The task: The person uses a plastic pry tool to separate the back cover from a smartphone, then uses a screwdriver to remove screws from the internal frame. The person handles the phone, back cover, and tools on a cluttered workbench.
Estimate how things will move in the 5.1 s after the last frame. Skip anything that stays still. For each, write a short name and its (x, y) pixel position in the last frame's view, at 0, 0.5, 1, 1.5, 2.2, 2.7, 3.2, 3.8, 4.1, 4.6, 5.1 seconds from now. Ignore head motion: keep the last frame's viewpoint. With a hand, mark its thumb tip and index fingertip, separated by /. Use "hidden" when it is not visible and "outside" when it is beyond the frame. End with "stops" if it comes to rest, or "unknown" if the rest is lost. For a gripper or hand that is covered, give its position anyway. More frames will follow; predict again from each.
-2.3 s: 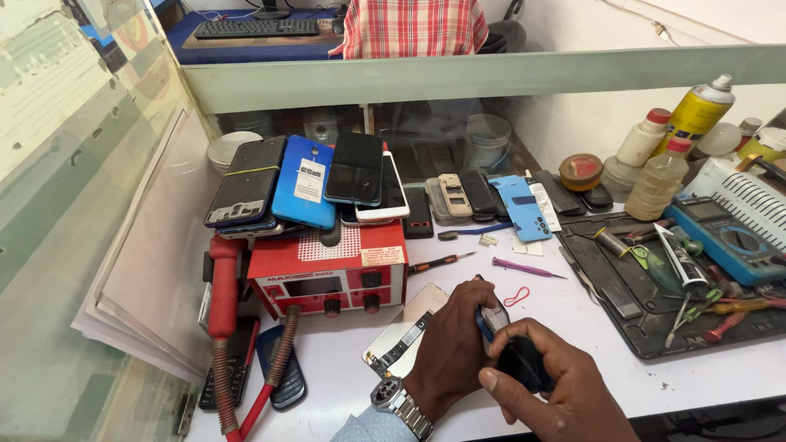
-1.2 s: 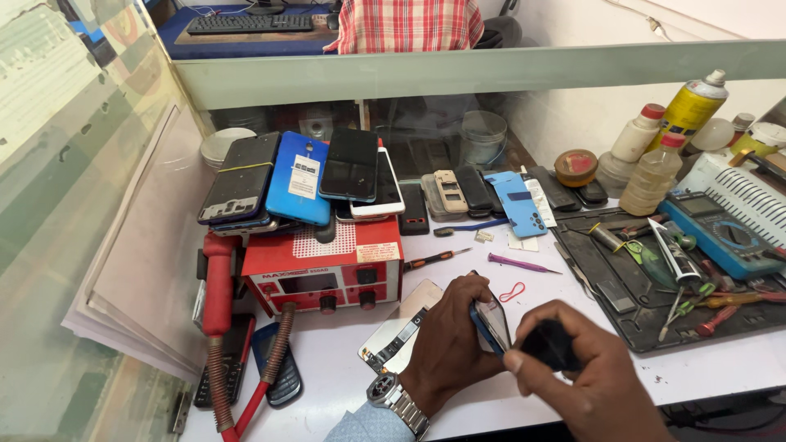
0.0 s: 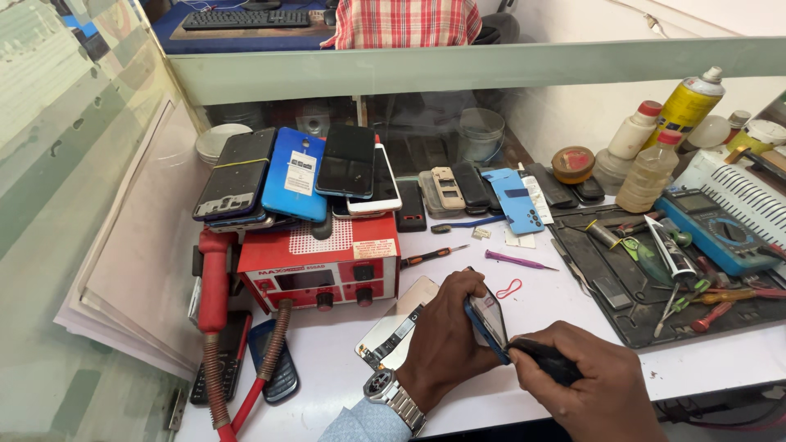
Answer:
blue smartphone frame: (488, 320) (488, 322) (490, 322) (492, 322) (496, 324) (496, 324) (495, 326) (489, 339) (487, 326) (479, 347) (479, 347)
black plastic pry card: (547, 360) (546, 362) (545, 367) (544, 368) (544, 355) (551, 357) (547, 349) (518, 339) (514, 356) (482, 363) (477, 358)
left hand: (515, 349)/(477, 288) (518, 353)/(480, 292) (516, 352)/(482, 294) (516, 351)/(485, 297) (517, 355)/(495, 301) (516, 356)/(496, 302) (519, 355)/(495, 295) (532, 368)/(474, 279) (492, 373)/(464, 284) (468, 383)/(472, 344) (468, 383)/(476, 360)
right hand: (515, 358)/(523, 340) (509, 356)/(520, 338) (509, 361)/(519, 349) (509, 360)/(512, 344) (516, 366)/(520, 347) (520, 355)/(528, 347) (518, 356)/(521, 343) (504, 414)/(480, 293) (498, 391)/(474, 294) (493, 391)/(456, 313) (478, 387)/(443, 325)

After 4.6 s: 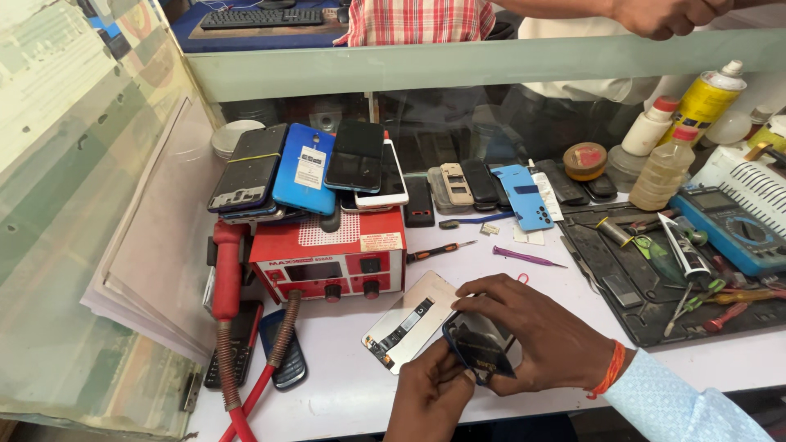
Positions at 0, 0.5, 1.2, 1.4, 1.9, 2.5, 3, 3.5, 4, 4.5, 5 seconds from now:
blue smartphone frame: (481, 339) (482, 339) (483, 335) (482, 334) (479, 328) (475, 315) (471, 308) (473, 311) (473, 317) (475, 310) (479, 312)
black plastic pry card: (484, 354) (479, 350) (474, 354) (471, 350) (464, 343) (453, 344) (451, 345) (463, 348) (463, 350) (459, 352) (469, 360)
left hand: (469, 373)/(475, 336) (470, 374)/(479, 352) (466, 370)/(472, 351) (466, 373)/(472, 353) (465, 369)/(470, 346) (449, 367)/(446, 323) (452, 369)/(431, 309) (449, 362)/(432, 321) (441, 359)/(432, 325) (444, 362)/(436, 319) (443, 365)/(439, 325)
right hand: (494, 382)/(458, 304) (480, 377)/(446, 316) (483, 372)/(449, 318) (480, 368)/(449, 317) (464, 361)/(441, 315) (466, 390)/(458, 338) (459, 369)/(461, 344) (456, 355)/(457, 343) (455, 356)/(457, 344) (461, 365)/(460, 346) (450, 361)/(454, 350)

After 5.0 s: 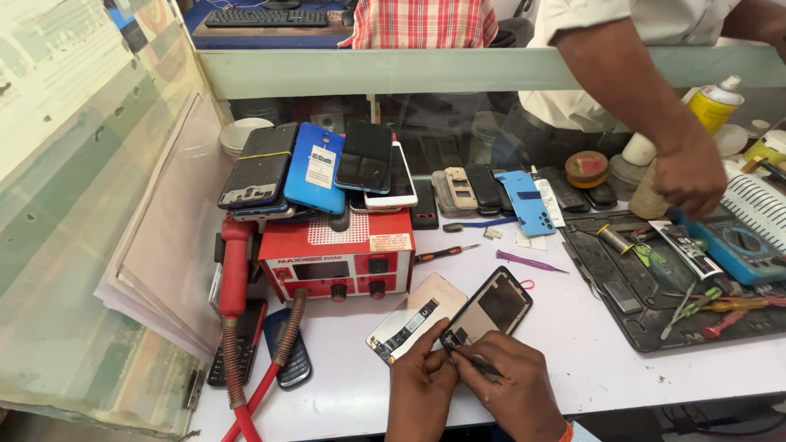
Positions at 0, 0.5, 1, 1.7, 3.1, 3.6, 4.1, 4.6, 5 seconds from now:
blue smartphone frame: (486, 314) (487, 311) (484, 326) (481, 301) (479, 308) (484, 311) (481, 337) (484, 349) (484, 335)
black plastic pry card: (478, 361) (466, 332) (513, 317) (469, 318) (461, 335) (461, 330) (466, 301) (461, 317) (459, 306)
left hand: (450, 366)/(446, 326) (456, 357)/(455, 329) (447, 349)/(445, 328) (452, 351)/(444, 323) (451, 355)/(444, 331) (452, 356)/(446, 332) (446, 350)/(444, 333) (454, 358)/(448, 331) (453, 357)/(445, 327)
right hand: (459, 361)/(463, 351) (448, 337)/(449, 334) (497, 315)/(505, 271) (447, 346)/(455, 338) (472, 380)/(451, 338) (479, 374)/(465, 336) (487, 387)/(458, 310) (485, 396)/(455, 324) (477, 398)/(451, 310)

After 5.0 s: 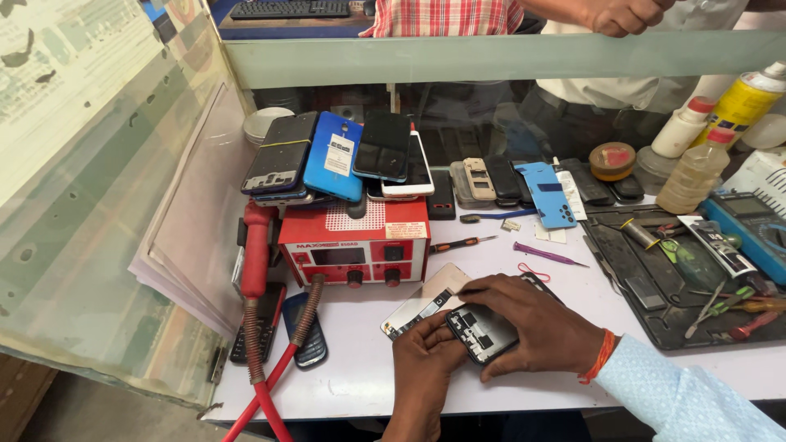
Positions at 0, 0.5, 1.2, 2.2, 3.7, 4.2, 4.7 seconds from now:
blue smartphone frame: (497, 323) (502, 315) (500, 306) (494, 336) (505, 340) (500, 338) (507, 340)
black plastic pry card: (473, 293) (534, 280) (500, 265) (562, 325) (559, 308) (565, 327) (577, 337)
left hand: (465, 343)/(458, 315) (464, 339)/(454, 313) (497, 342)/(472, 277) (522, 374)/(480, 289) (538, 388)/(486, 279) stops
right hand: (488, 384)/(464, 297) (530, 327)/(525, 286) (495, 356)/(488, 275) (541, 325)/(543, 322) (524, 327)/(555, 353) (531, 351)/(557, 366) (544, 364)/(566, 379)

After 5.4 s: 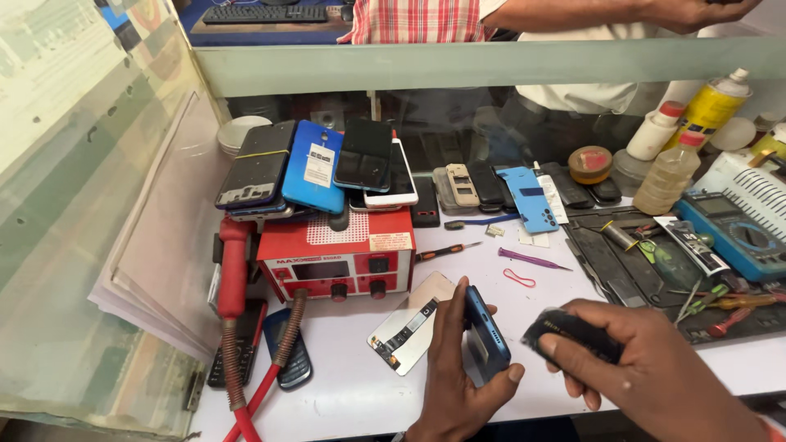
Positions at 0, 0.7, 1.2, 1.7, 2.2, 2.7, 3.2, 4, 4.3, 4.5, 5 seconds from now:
blue smartphone frame: (484, 335) (488, 348) (487, 348) (484, 350) (466, 362) (491, 395) (495, 354) (468, 336) (466, 326) stops
black plastic pry card: (571, 338) (550, 349) (550, 353) (549, 337) (517, 363) (558, 317) (590, 322) (548, 387) (567, 393) (563, 403) (563, 395)
left hand: (522, 368)/(460, 278) (523, 368)/(456, 279) (522, 369)/(456, 278) (490, 340)/(441, 274) (433, 317)/(476, 327) (494, 341)/(539, 374) (449, 283)/(534, 337) (444, 313)/(465, 324) (441, 304)/(466, 317) (444, 301)/(467, 314) (453, 300)/(475, 306)
right hand: (546, 349)/(556, 353) (520, 357)/(524, 353) (521, 361)/(528, 352) (521, 340)/(524, 340) (487, 362)/(491, 361) (540, 331)/(534, 324) (571, 319)/(565, 309) (532, 376)/(543, 368) (551, 375)/(546, 365) (536, 383)/(546, 374) (539, 376)/(552, 369)

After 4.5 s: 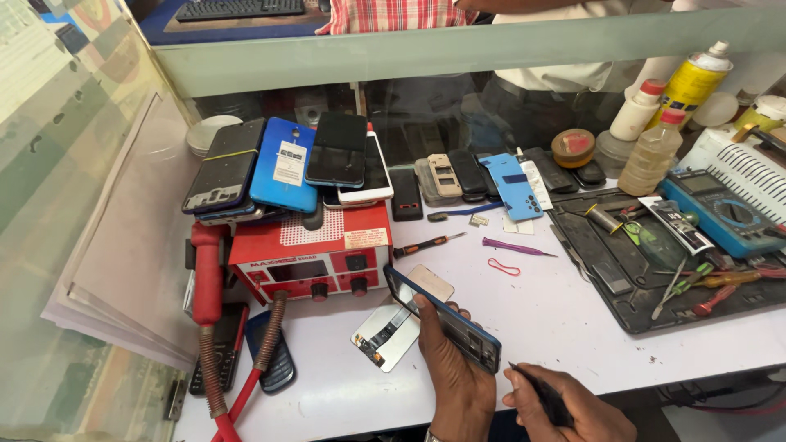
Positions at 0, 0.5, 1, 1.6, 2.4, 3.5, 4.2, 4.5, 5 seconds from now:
blue smartphone frame: (443, 319) (449, 320) (452, 316) (456, 313) (466, 319) stops
black plastic pry card: (543, 394) (540, 387) (540, 380) (542, 363) (559, 361) (556, 368) (591, 369) (566, 342) (531, 307)
left hand: (420, 297)/(445, 309) (428, 296)/(453, 300) (432, 292)/(452, 297) (442, 296)/(454, 301) (464, 303)/(462, 307) (480, 303)/(475, 318) (468, 299)/(465, 310) stops
right hand: (515, 376)/(525, 366) (516, 369)/(529, 361) (517, 359)/(531, 348) (523, 344)/(532, 335) (539, 356)/(552, 350) (542, 366)/(549, 346) (571, 355)/(573, 349) (550, 344)/(558, 325) (510, 311)/(517, 296)

